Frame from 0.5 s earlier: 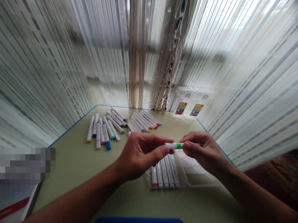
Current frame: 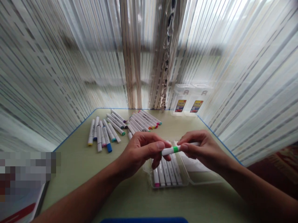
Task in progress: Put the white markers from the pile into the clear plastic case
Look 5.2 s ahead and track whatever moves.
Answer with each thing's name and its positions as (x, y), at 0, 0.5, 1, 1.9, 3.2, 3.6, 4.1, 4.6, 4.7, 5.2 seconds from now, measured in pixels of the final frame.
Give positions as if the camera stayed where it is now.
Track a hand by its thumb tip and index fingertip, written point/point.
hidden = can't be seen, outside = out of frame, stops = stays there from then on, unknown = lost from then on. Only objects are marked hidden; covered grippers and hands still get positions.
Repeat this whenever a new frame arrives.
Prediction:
white marker with green band: (182, 148) (182, 143) (181, 144) (182, 143) (179, 144) (179, 143) (177, 143) (175, 145) (176, 146) (177, 149)
left hand: (167, 146)/(171, 148) (169, 152)/(172, 142) (166, 146)/(171, 142) (167, 151)/(172, 141) (168, 150)/(169, 143) (166, 143)/(168, 142) (167, 141)/(164, 145) (171, 150)/(167, 148) (170, 150)/(167, 149) (173, 154)/(174, 151)
right hand: (179, 147)/(178, 148) (181, 143)/(180, 145) (179, 146)/(177, 146) (182, 141)/(181, 144) (179, 144)/(178, 146) (178, 144)/(177, 145) (176, 147)/(175, 145) (174, 150)/(174, 147) (173, 151)/(173, 147) (171, 154)/(176, 151)

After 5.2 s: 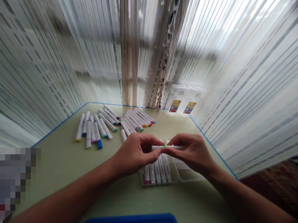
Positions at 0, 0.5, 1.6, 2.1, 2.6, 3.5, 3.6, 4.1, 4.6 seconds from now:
white marker with green band: (169, 147) (165, 144) (155, 135) (158, 135) (156, 135) (162, 129) (164, 129) (163, 135) (161, 148)
left hand: (165, 153)/(166, 149) (162, 144)/(161, 144) (153, 131)/(153, 133) (149, 128)/(148, 130) (148, 128)/(149, 131) (151, 127)/(154, 128) (150, 127)/(155, 127) (156, 136)/(152, 136) (165, 150)/(164, 148)
right hand: (162, 152)/(168, 149) (163, 151)/(165, 147) (170, 140)/(164, 135) (176, 142)/(166, 132) (175, 140)/(165, 134) (179, 128)/(175, 127) (180, 126)/(176, 126) (173, 133)/(173, 134) (163, 152)/(164, 150)

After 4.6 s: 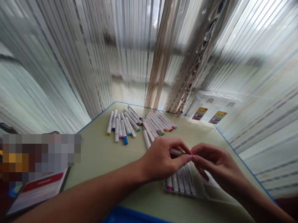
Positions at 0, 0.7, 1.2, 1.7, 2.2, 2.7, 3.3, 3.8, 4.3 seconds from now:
white marker with green band: (187, 155) (186, 141) (190, 137) (196, 138) (191, 139) (192, 140) (191, 153) (193, 155) (191, 150)
left hand: (194, 158)/(191, 156) (174, 132)/(181, 136) (176, 134)/(182, 133) (187, 141)/(190, 135) (181, 137)/(183, 135) (187, 145)/(186, 139) (191, 156)/(190, 154) (194, 156)/(197, 154) (191, 149)/(190, 150)
right hand: (190, 159)/(189, 158) (204, 143)/(195, 141) (207, 135)/(201, 136) (211, 133)/(204, 135) (206, 137)/(201, 139) (208, 136)/(201, 137) (191, 158)/(192, 153) (190, 158)/(193, 156) (194, 156)/(193, 151)

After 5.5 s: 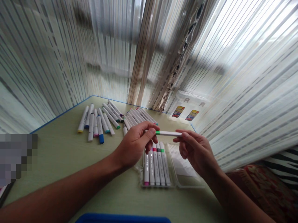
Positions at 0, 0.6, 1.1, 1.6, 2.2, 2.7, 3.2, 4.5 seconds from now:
white marker with green band: (165, 133) (171, 131) (168, 135) (169, 145) (167, 140) (163, 133) (169, 131) (166, 148)
left hand: (157, 130)/(160, 132) (159, 133)/(164, 129) (162, 137)/(161, 135) (168, 150)/(164, 147) (161, 139)/(160, 136) (154, 126)/(156, 128) (156, 130)/(162, 129) (169, 151)/(165, 151)
right hand: (182, 133)/(176, 131) (187, 130)/(181, 129) (182, 135)/(178, 135) (168, 150)/(168, 147) (172, 142)/(165, 139) (184, 136)/(173, 131) (187, 129)/(179, 129) (166, 153)/(171, 150)

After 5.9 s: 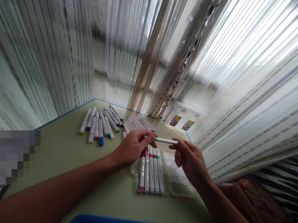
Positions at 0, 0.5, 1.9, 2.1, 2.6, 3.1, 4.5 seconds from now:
white marker with green band: (162, 140) (165, 140) (162, 156) (162, 156) (161, 147) (166, 141) (164, 138)
left hand: (156, 136)/(157, 139) (152, 135)/(158, 135) (164, 158)/(162, 157) (165, 158)/(163, 156) (160, 143)/(158, 150) (151, 135)/(157, 137) (153, 134)/(155, 133)
right hand: (178, 141)/(172, 140) (181, 138)/(174, 139) (161, 160)/(164, 158) (162, 159)/(164, 159) (176, 146)/(168, 144) (178, 140)/(173, 140) (179, 139)/(173, 140)

